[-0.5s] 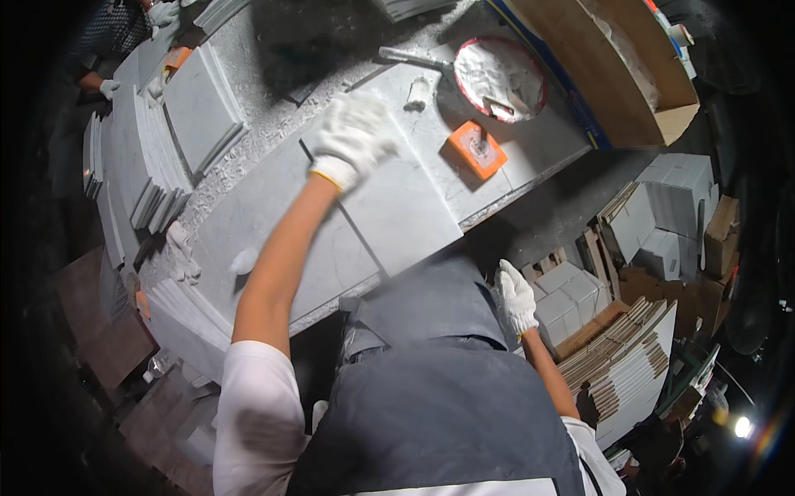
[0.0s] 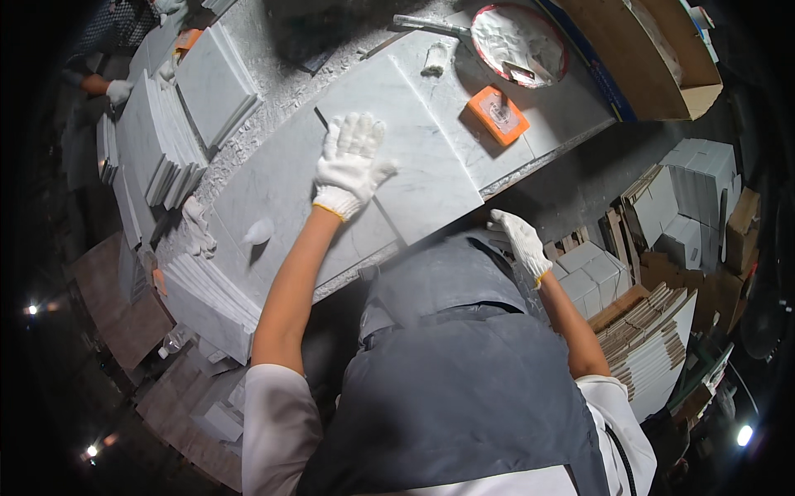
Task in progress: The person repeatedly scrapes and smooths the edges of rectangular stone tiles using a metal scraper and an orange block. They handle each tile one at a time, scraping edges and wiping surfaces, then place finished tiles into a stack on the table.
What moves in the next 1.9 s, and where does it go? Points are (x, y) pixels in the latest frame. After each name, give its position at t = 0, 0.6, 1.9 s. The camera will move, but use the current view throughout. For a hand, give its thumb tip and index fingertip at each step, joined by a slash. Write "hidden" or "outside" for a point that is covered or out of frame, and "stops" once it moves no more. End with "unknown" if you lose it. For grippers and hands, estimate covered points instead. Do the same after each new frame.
white marble tile: (400, 146) (400, 146) (374, 150)
left hand: (418, 184)/(409, 136) (383, 241)/(382, 229) (368, 209)/(377, 215)
right hand: (497, 220)/(492, 215) (484, 202)/(495, 191) (400, 146)/(402, 154)

